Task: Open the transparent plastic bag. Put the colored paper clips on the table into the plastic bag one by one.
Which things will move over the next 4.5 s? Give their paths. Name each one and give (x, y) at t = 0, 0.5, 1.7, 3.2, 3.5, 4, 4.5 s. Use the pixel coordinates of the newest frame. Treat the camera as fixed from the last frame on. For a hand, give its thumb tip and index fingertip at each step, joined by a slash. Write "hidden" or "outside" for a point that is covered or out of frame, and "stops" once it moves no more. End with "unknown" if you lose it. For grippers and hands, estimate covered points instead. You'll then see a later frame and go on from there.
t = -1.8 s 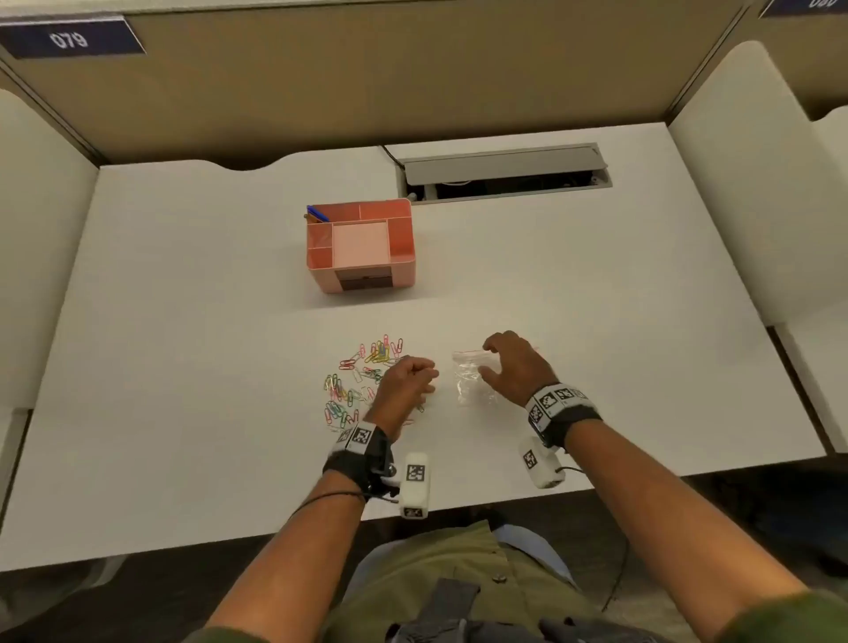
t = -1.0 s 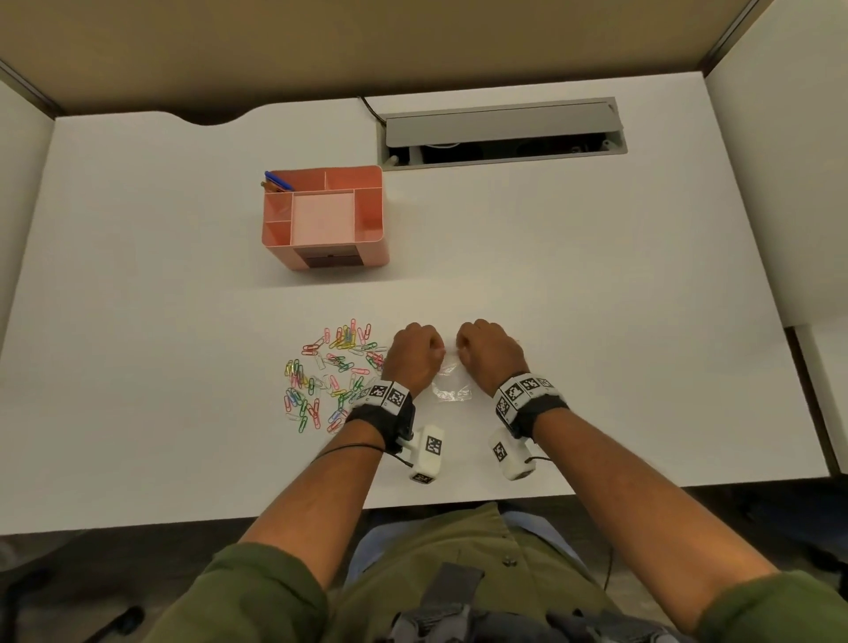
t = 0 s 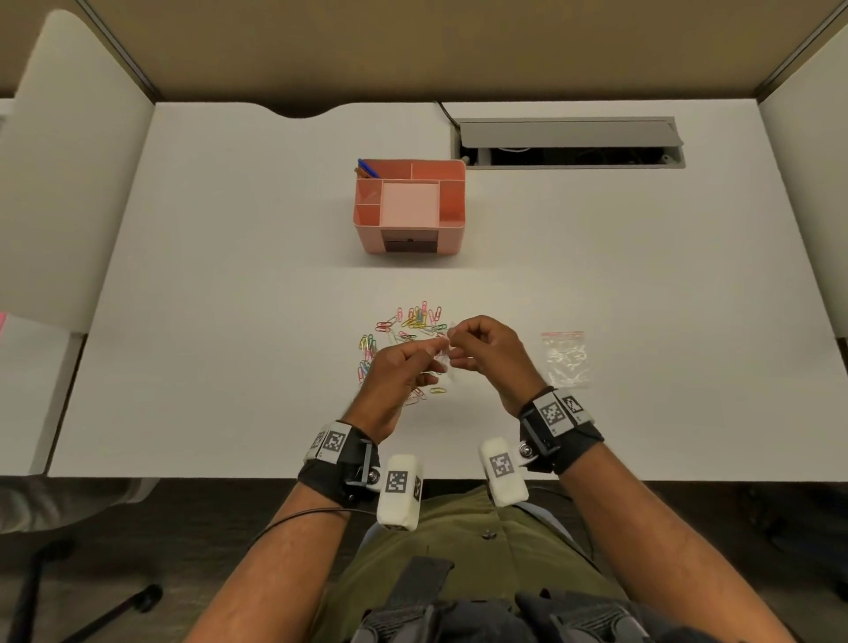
small transparent zip bag: (445, 350) (388, 375) (328, 379) (344, 375) stops
left hand: (433, 347)/(447, 342) (374, 373)/(388, 363) (321, 378)/(315, 382) (342, 376)/(342, 377) (342, 377)/(343, 377) (343, 372)/(343, 374) (339, 369)/(343, 367)
right hand: (454, 333)/(455, 338) (397, 363)/(393, 366) (340, 378)/(342, 379) (386, 367)/(376, 356) (386, 358)/(382, 351) (398, 350)/(392, 345) (353, 370)/(351, 359)

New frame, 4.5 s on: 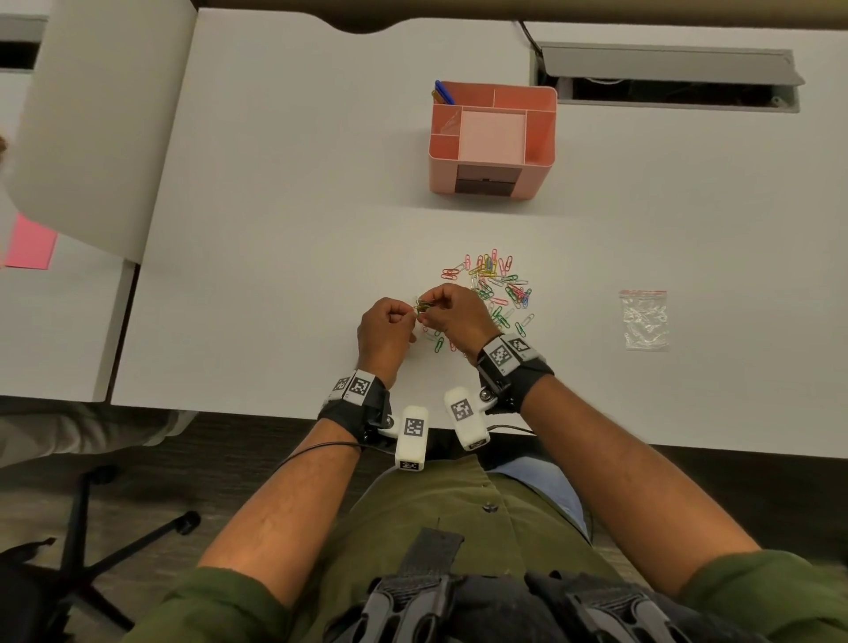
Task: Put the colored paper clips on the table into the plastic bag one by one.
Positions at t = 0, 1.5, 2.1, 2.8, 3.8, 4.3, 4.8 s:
right hand: (425, 316)/(423, 305) (428, 316)/(421, 323) (436, 318)/(436, 315) (425, 313)/(431, 310) (432, 336)/(432, 316) (432, 325)/(436, 324) (431, 302)/(431, 300)

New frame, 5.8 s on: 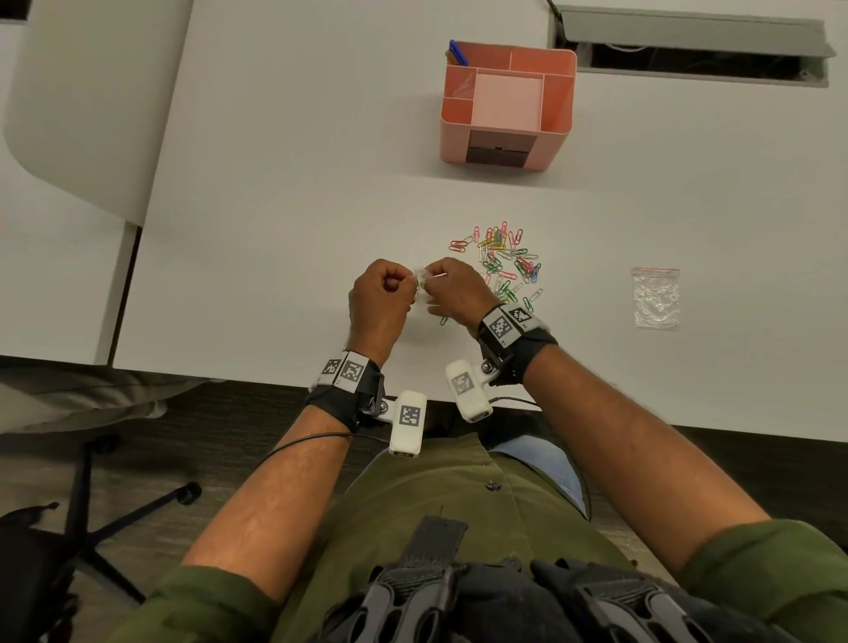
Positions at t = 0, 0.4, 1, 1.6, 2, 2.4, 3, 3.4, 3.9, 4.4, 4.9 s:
small transparent zip bag: (421, 284) (413, 294) (427, 288) (428, 289) (430, 290) stops
left hand: (406, 280)/(409, 277) (403, 289)/(405, 286) (411, 284)/(414, 282) (411, 283)/(414, 283) (414, 284)/(417, 283) (414, 284)/(417, 284) (418, 282)/(420, 281) stops
right hand: (423, 280)/(421, 278) (424, 282)/(420, 276) (451, 315)/(444, 289) (485, 280)/(478, 283) (485, 301)/(483, 274) (484, 285)/(486, 281) (465, 275)/(465, 274) (444, 287)/(439, 283) (439, 283)/(436, 273) (454, 275)/(443, 264) (494, 260)/(501, 222)

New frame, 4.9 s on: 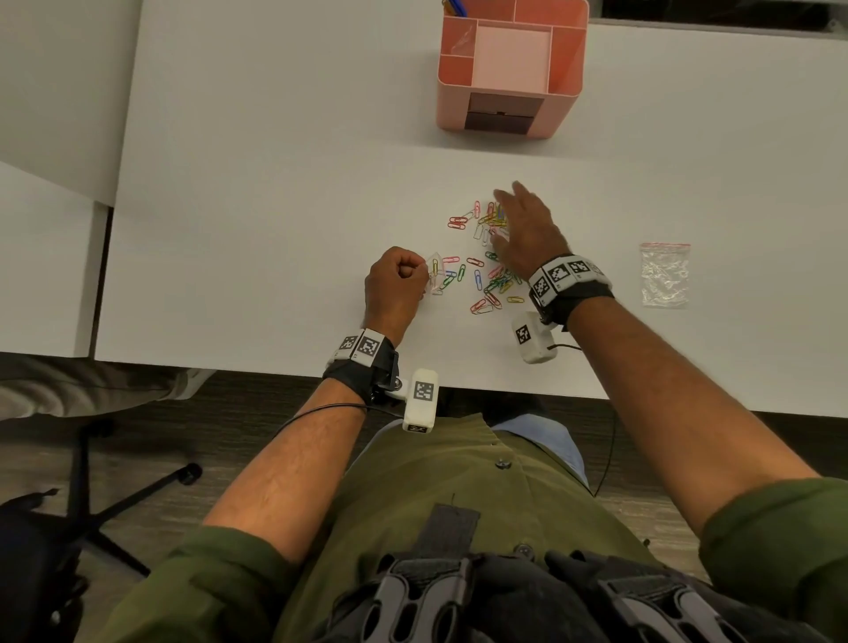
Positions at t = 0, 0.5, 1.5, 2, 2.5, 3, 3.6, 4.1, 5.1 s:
small transparent zip bag: (435, 273) (433, 273) (434, 272) (432, 272) (432, 274) (432, 269) (409, 266) (429, 282) (429, 281)
left hand: (420, 267)/(422, 266) (417, 267)/(421, 266) (420, 266)/(423, 263) (418, 263)/(420, 260) (417, 264)/(420, 263) (415, 262)/(418, 261) (392, 264)/(395, 259) (413, 278)/(416, 277) (412, 277)/(415, 277)
right hand: (496, 238)/(503, 196) (501, 234)/(496, 232) (446, 252)/(444, 246) (440, 273)/(441, 266) (440, 268)/(435, 253) (437, 261)/(449, 262) (416, 262)/(418, 263) (475, 265)/(481, 258) (504, 255)/(503, 250)

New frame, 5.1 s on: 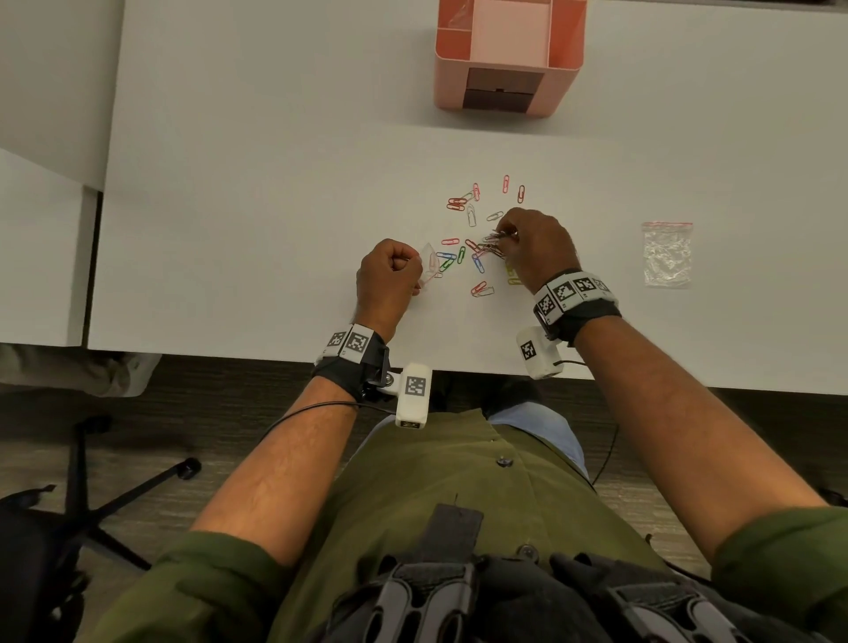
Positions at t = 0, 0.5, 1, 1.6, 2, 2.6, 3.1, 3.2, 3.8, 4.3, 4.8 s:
left hand: (412, 259)/(415, 258) (418, 253)/(418, 253) (423, 253)/(426, 251) (427, 252)/(430, 251) (425, 254)/(427, 253) (415, 253)/(419, 250) (397, 247)/(399, 244) (401, 250)/(403, 248) (423, 257)/(426, 256) stops
right hand: (505, 236)/(503, 231) (493, 229)/(493, 217) (445, 255)/(443, 247) (454, 258)/(446, 242) (456, 258)/(444, 240) (442, 254)/(449, 262) (425, 251)/(430, 253) (426, 257)/(430, 257) (481, 264)/(493, 222) (487, 248)/(488, 242) (493, 243)/(495, 241)

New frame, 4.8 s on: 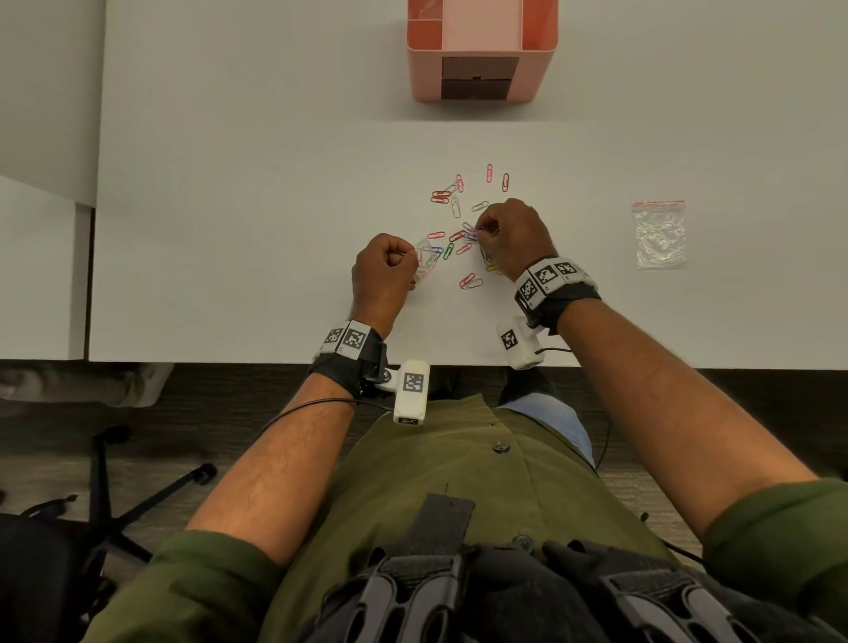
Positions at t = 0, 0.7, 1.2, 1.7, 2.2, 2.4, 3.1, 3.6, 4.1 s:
right hand: (478, 233)/(481, 231) (441, 242)/(437, 240) (436, 245)/(427, 235) (504, 273)/(514, 239) (486, 256)/(493, 243) (487, 256)/(496, 247) (476, 235)/(483, 235) (430, 248)/(429, 245) (439, 245)/(427, 237)

